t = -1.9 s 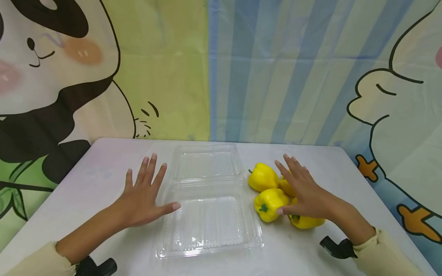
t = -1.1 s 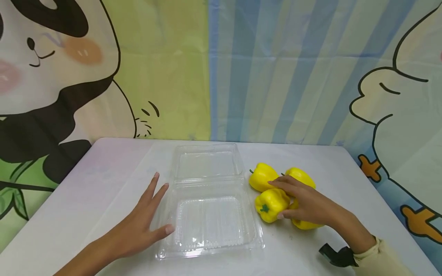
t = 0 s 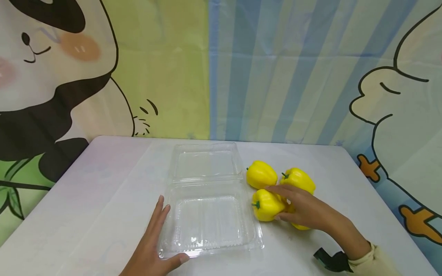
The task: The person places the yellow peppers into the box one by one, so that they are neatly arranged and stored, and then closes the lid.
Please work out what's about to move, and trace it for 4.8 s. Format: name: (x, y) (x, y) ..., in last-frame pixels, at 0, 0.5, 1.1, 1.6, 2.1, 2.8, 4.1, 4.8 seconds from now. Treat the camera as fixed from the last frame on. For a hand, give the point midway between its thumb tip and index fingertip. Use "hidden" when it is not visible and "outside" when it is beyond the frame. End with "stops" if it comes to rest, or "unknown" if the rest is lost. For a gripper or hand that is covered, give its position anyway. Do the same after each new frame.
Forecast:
yellow bell pepper: (269, 205) (270, 198) (270, 189) (260, 190) (249, 194) (238, 205) (229, 226) (231, 227)
right hand: (270, 204) (272, 199) (275, 188) (265, 192) (253, 195) (240, 206) (228, 225) (230, 226)

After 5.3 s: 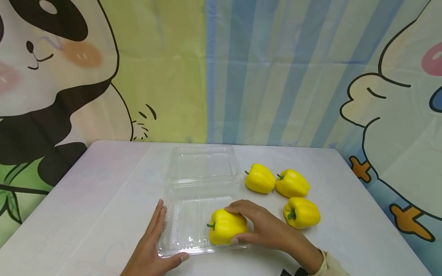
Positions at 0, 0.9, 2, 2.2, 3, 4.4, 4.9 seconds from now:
right hand: (227, 227) (226, 226) (225, 225) (224, 221) (230, 211) (256, 179) (258, 180)

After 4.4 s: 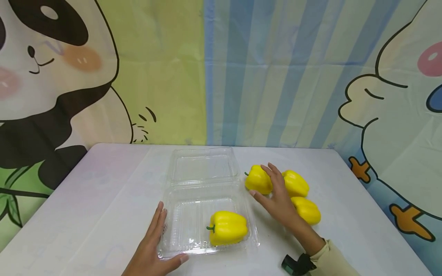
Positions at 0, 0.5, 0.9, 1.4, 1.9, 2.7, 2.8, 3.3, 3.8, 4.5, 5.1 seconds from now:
right hand: (255, 180) (257, 181) (255, 186) (255, 184) (256, 184) (256, 184) (256, 184) (256, 184) (256, 184) (263, 175) (256, 178)

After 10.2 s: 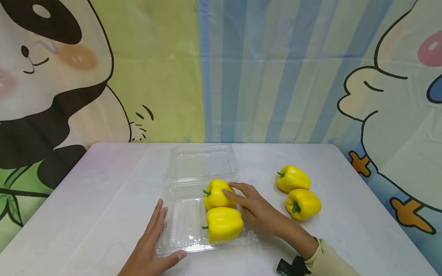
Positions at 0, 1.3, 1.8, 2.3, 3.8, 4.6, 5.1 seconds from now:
right hand: (231, 199) (241, 191) (262, 198) (288, 194) (299, 205) (299, 205) (299, 201)

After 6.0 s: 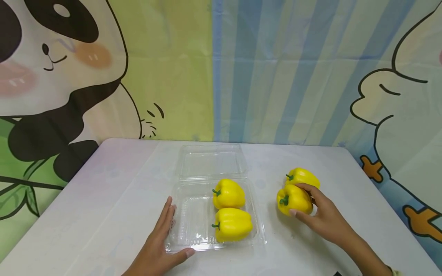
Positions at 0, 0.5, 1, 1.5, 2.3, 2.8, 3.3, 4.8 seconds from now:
yellow bell pepper: (294, 200) (285, 196) (279, 192) (272, 191) (261, 189) (246, 188) (219, 196) (190, 224)
right hand: (291, 199) (283, 194) (276, 191) (270, 190) (260, 188) (242, 186) (215, 196) (183, 224)

